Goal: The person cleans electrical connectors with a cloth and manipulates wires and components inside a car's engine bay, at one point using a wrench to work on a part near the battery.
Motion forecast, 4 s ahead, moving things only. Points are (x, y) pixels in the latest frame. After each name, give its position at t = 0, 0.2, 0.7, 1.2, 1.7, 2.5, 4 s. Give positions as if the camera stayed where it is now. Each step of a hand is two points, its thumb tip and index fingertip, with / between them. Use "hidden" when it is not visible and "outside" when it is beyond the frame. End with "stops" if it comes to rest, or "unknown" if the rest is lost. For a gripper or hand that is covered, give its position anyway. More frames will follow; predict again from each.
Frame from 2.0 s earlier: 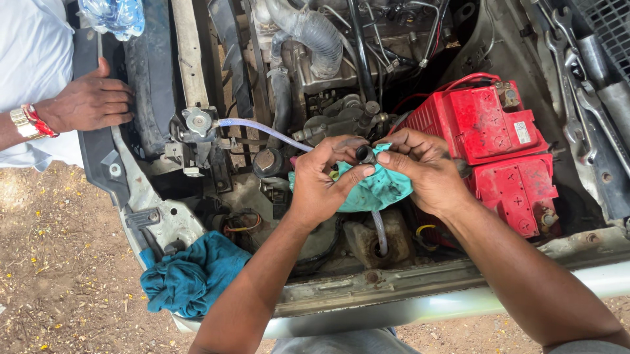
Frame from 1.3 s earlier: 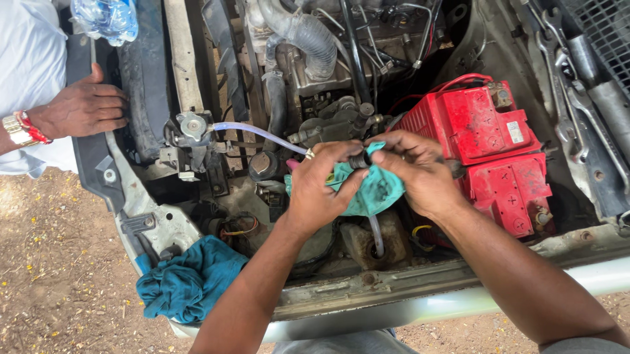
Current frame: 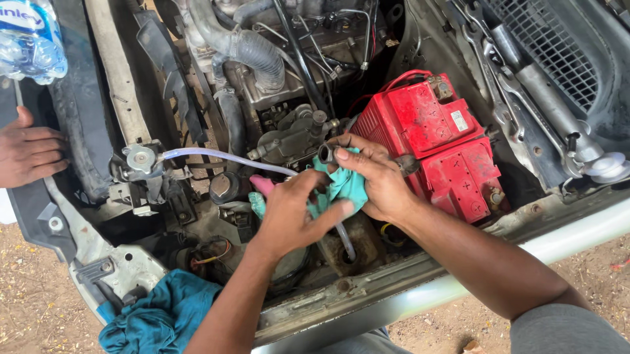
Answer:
teal, yellow and pink cloth bundle: (340, 189) (331, 183) (323, 166) (324, 175) (293, 168) (311, 173) (309, 184)
small dark metal socket: (328, 153) (339, 140) (335, 146) (332, 151) (329, 157) hidden (321, 172)
left hand: (343, 211)/(322, 194) (321, 185)/(306, 191) (322, 181)/(310, 168) (305, 176)/(303, 177) (277, 152)/(272, 158) (304, 170)/(302, 171) (310, 179)/(308, 174)
right hand: (342, 152)/(330, 146) (355, 140)/(340, 139) (336, 157)/(328, 167) (324, 187)/(317, 160) (323, 173)/(325, 148) (324, 168)/(322, 168) (320, 184)/(322, 164)

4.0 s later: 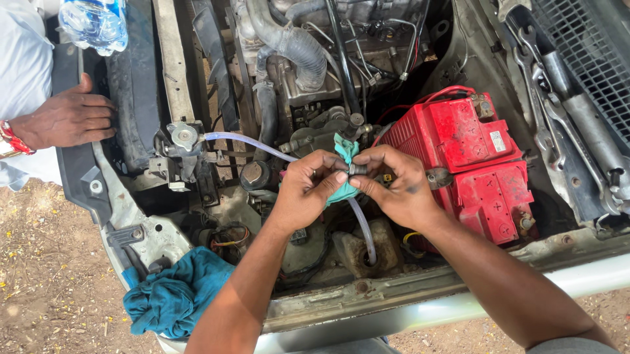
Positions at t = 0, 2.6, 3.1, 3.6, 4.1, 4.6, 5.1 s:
teal, yellow and pink cloth bundle: (344, 179) (310, 156) stops
left hand: (345, 174)/(343, 169) (357, 181)/(332, 177) stops

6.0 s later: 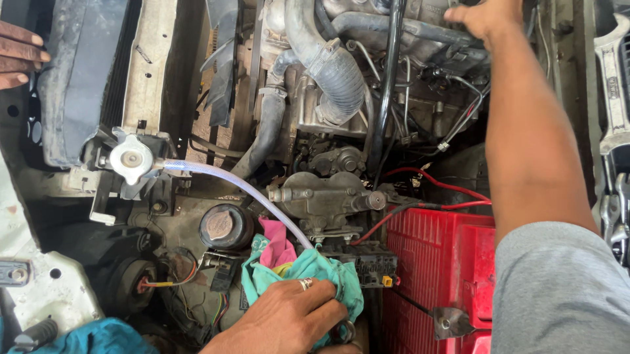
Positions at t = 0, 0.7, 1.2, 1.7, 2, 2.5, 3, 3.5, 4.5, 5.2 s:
teal, yellow and pink cloth bundle: (303, 272) (301, 271) (304, 272) (313, 282) (350, 311) (369, 343) (367, 343) (374, 348) (375, 321) (352, 330)
small dark metal socket: (344, 331) (340, 332) (341, 331) (344, 341) outside outside outside outside (373, 348) (555, 352)
grey metal bracket part: hidden hidden hidden hidden (526, 108) outside outside outside stops
left hand: (341, 351)/(326, 322) outside/(321, 323) (342, 350)/(324, 321) outside/(335, 326) outside/(364, 341) outside/(366, 349) outside/(359, 353) outside outside/(374, 341) (343, 327)/(345, 309)

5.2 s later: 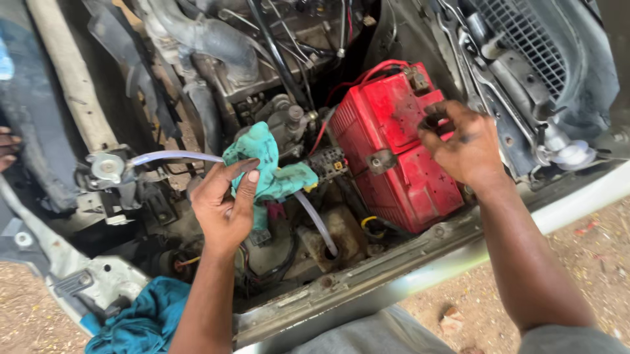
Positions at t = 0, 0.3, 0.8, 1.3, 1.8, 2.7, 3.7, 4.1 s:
teal, yellow and pink cloth bundle: (264, 169) (266, 180) (237, 190) (242, 235) (353, 232) (272, 227) (262, 204) (220, 191)
small dark metal socket: (433, 122) (430, 127) (420, 121) stops
left hand: (254, 169)/(251, 159) (248, 172)/(249, 161) (238, 235)/(204, 187) (216, 237)/(223, 231) (377, 228)/(367, 212) (274, 248)/(283, 221) (271, 232)/(256, 222) (228, 221)/(158, 194)
right hand: (421, 132)/(425, 112) (420, 136)/(431, 114) (292, 221)/(289, 212) (310, 274)/(272, 260) (285, 225)/(270, 216) (284, 247)/(286, 212) (294, 201)/(288, 187) (303, 185)/(278, 194)

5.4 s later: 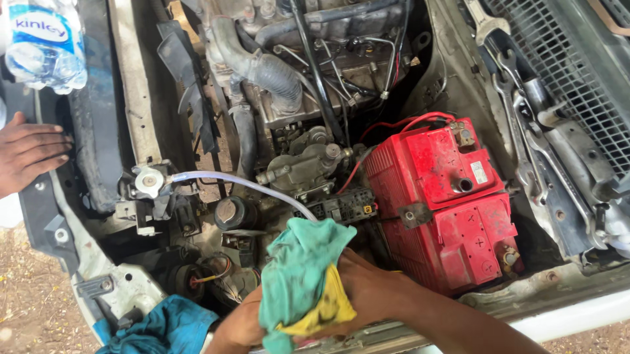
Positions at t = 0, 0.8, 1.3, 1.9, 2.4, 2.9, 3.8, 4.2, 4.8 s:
teal, yellow and pink cloth bundle: (305, 277) (256, 229) (256, 234) (279, 243) (276, 244) (276, 246) (283, 254) (274, 254) (267, 270)
small silver wrench: hidden hidden (233, 49) (378, 68) (380, 68) (382, 68) (386, 67) (380, 65) (379, 65)
left hand: (289, 300)/(307, 276) (240, 232)/(247, 211) (243, 242)/(246, 215) (275, 253)/(280, 227) (272, 256)/(278, 226) (270, 254)/(279, 228) (259, 244)/(271, 225) (246, 233)/(258, 217) (95, 130)/(107, 119)
right hand: (312, 343)/(296, 296) (188, 81)/(199, 66) (252, 69)/(242, 64) (379, 85)/(384, 84) (381, 79)/(388, 79) (382, 78)/(388, 76) (389, 74)/(383, 77) (374, 70)/(385, 76) (375, 71)/(385, 75)

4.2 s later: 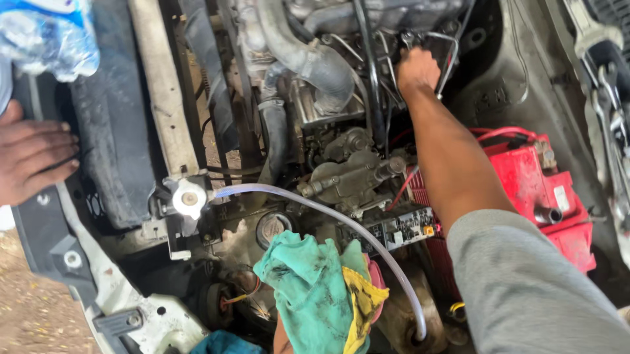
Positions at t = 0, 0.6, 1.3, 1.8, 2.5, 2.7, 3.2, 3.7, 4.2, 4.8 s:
teal, yellow and pink cloth bundle: (320, 292) (299, 298) (265, 320) (261, 318) (256, 318) (254, 315) (252, 313) (226, 308) (239, 306) (228, 289)
small silver wrench: (408, 44) (408, 45) (414, 49) (413, 49) (412, 48) (408, 42) (409, 49) (397, 37) (397, 38) (417, 47)
left hand: (284, 268)/(294, 244) (67, 136)/(80, 119) (65, 181)/(77, 173) (68, 175)/(81, 167) (24, 126)/(71, 153) (21, 126)/(69, 152) (13, 124)/(72, 142) (198, 300)/(231, 282) (231, 309)/(251, 284) (216, 323)/(225, 280)
right hand: (401, 51)/(411, 58) (404, 53)/(414, 57) (407, 57)/(416, 62) (412, 53)/(405, 60) (410, 48)/(414, 53) (406, 49)/(414, 54) (408, 43)/(418, 50) (394, 46)/(406, 48) (391, 33)/(406, 39) (411, 57)/(422, 52)

